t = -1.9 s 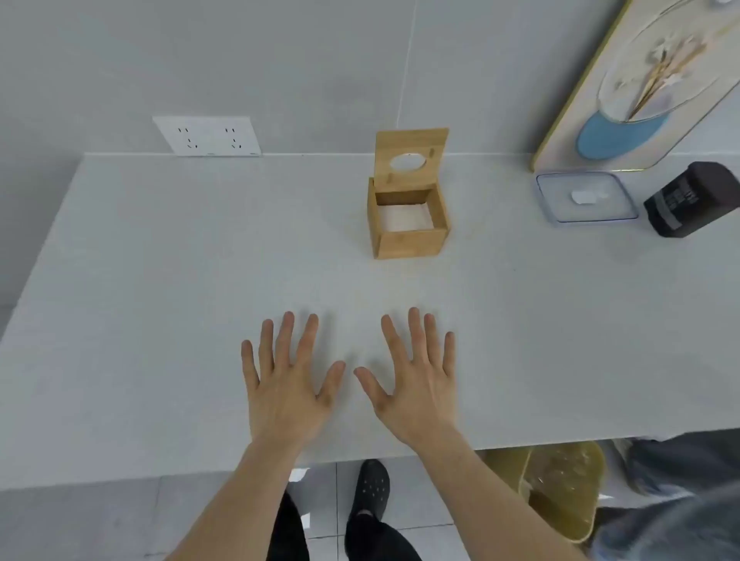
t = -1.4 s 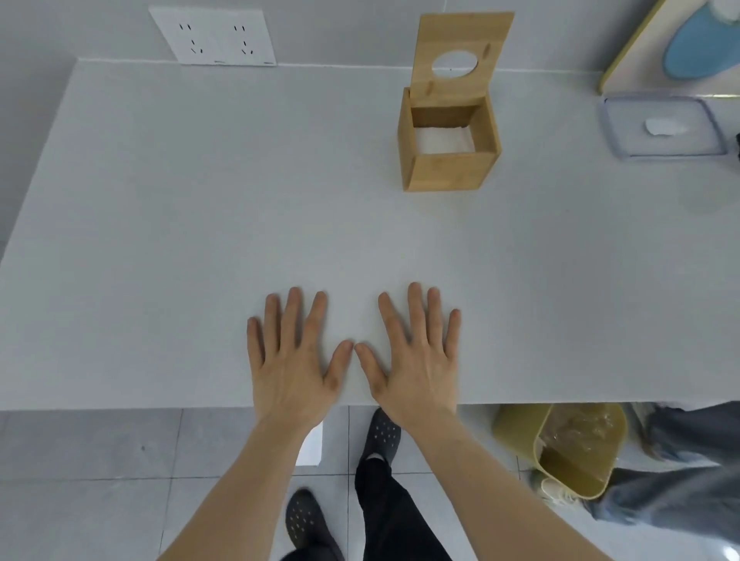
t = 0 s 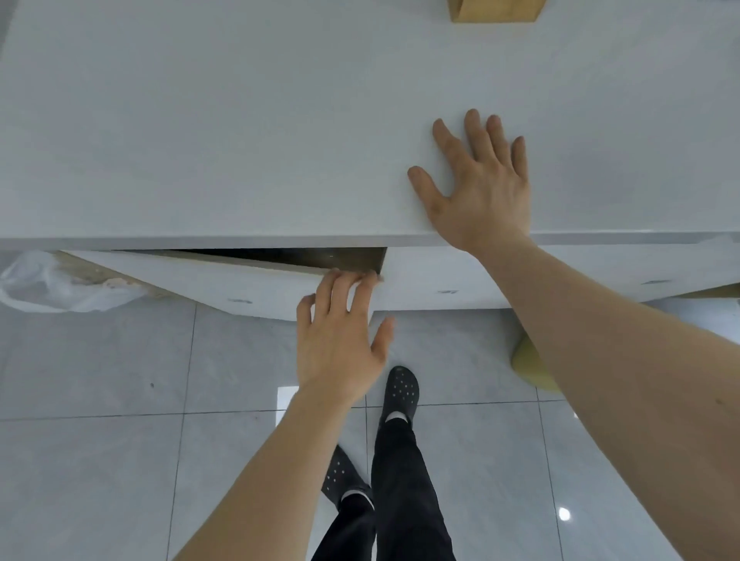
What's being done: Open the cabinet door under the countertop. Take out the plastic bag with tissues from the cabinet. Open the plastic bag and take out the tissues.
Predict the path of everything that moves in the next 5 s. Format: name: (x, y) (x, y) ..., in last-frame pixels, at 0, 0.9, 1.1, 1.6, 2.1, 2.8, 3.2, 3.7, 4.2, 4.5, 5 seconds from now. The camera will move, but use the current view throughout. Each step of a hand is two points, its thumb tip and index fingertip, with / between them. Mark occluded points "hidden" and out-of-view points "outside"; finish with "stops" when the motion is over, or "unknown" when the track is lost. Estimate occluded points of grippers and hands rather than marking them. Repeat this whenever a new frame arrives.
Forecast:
white cabinet door: (237, 286) (160, 382) (171, 347) (171, 347) (171, 347) (171, 347) (111, 418) (128, 401) (162, 273) stops
clear zip plastic bag: hidden (286, 257) (286, 257) (286, 257) (293, 272) outside outside outside hidden hidden hidden
stack of white tissues: hidden (289, 242) (289, 242) (289, 242) (294, 262) (26, 406) outside outside outside hidden hidden
left hand: (387, 317)/(370, 277) (190, 512)/(163, 512) (233, 429)/(219, 418) (308, 292)/(290, 258) (294, 291)/(298, 285) (113, 331)/(94, 290) outside (66, 397)/(92, 422) (154, 217)/(183, 258) outside outside
right hand: (420, 165)/(447, 122) (306, 349)/(299, 323) (318, 344)/(315, 323) (324, 292)/(322, 255) (342, 293)/(334, 287) (238, 324)/(226, 331) (184, 347)/(194, 358) (201, 333)/(189, 356) (304, 225)/(311, 255) (429, 32)/(428, 82) outside

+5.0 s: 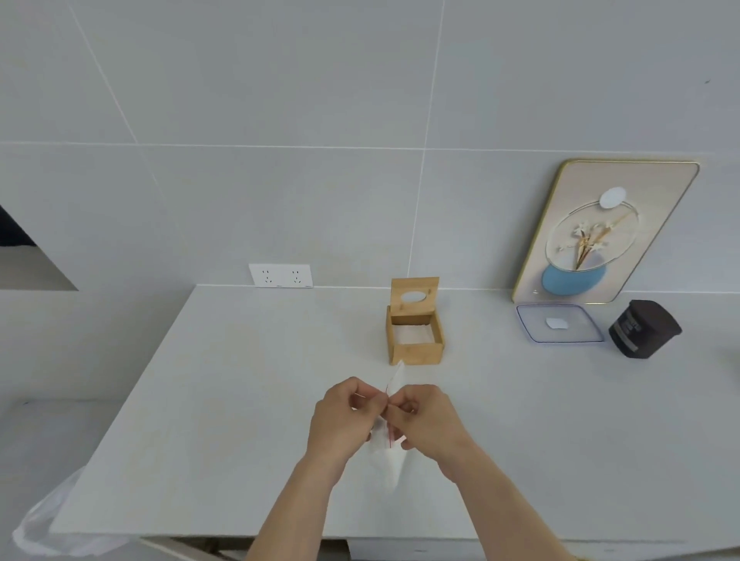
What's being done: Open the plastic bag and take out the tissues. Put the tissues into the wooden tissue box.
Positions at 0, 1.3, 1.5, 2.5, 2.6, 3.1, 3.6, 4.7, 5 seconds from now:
clear zip plastic bag: (391, 434) (341, 294) (340, 291) (353, 281) (356, 284) (322, 307) (298, 367) (288, 379) (288, 379)
stack of white tissues: (391, 460) (326, 287) (319, 290) (333, 275) (336, 276) (353, 297) (356, 326) (417, 311) (417, 314)
left hand: (382, 399)/(383, 405) (301, 285)/(307, 285) (323, 295)/(318, 304) (334, 286)/(329, 285) (336, 287)/(331, 285) (301, 308)/(297, 304) (269, 364)/(243, 361) (401, 318)/(396, 307) (404, 325)/(401, 310)
right hand: (384, 410)/(387, 421) (374, 297)/(374, 291) (365, 287)/(372, 278) (347, 287)/(353, 294) (345, 287)/(354, 293) (380, 295)/(378, 295) (382, 340)/(376, 331) (441, 321)/(439, 316) (441, 326)/(437, 321)

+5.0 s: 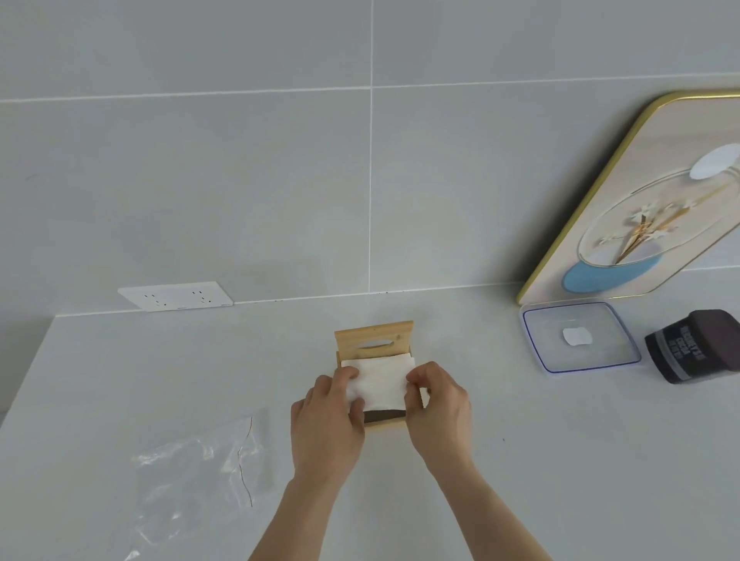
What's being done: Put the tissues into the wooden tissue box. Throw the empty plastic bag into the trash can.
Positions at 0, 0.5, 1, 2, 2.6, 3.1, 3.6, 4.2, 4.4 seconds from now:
clear zip plastic bag: (197, 480) (197, 480) (197, 480) (197, 480) (197, 480) (197, 480) (197, 480) (195, 488) (180, 476)
stack of white tissues: (379, 383) (378, 390) (378, 393) (382, 398) (381, 397) (374, 397) stops
left hand: (360, 397)/(355, 368) (356, 399)/(351, 377) (359, 400)/(359, 378) (346, 403)/(354, 376) (341, 403)/(349, 383) (358, 394)/(354, 382) (221, 402)/(219, 394) (153, 472)/(154, 440) (155, 455)/(165, 431)
right hand: (417, 388)/(411, 385) (416, 398)/(408, 391) (408, 413)/(403, 395) (427, 396)/(412, 388) (420, 399)/(410, 399) (401, 382)/(406, 379) (349, 413)/(357, 402) (213, 490)/(215, 496) (176, 474)/(191, 471)

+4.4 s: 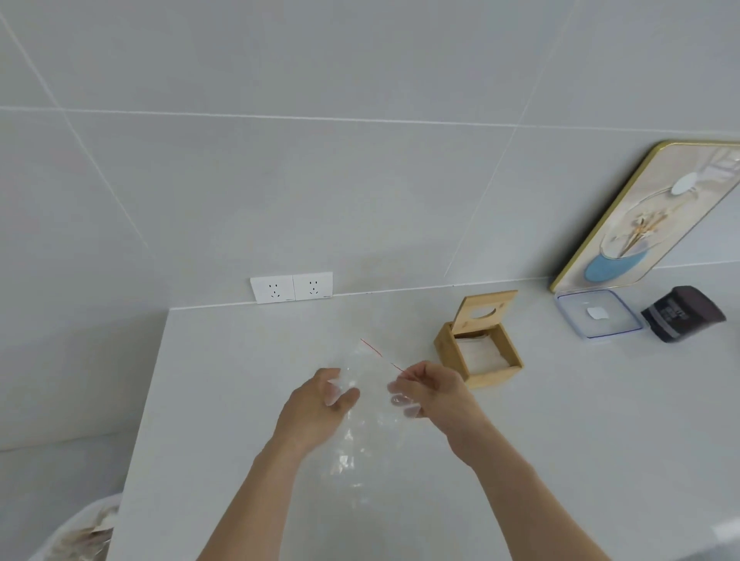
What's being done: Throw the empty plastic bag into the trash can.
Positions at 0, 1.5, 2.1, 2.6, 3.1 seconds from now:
clear zip plastic bag: (364, 411) (478, 360) (384, 358) (53, 433) outside
left hand: (354, 389)/(343, 378) (491, 363)/(480, 337) (366, 380)/(338, 374) outside outside
right hand: (396, 388)/(401, 389) (522, 359)/(523, 341) (439, 358)/(435, 343) (76, 418)/(81, 402) outside

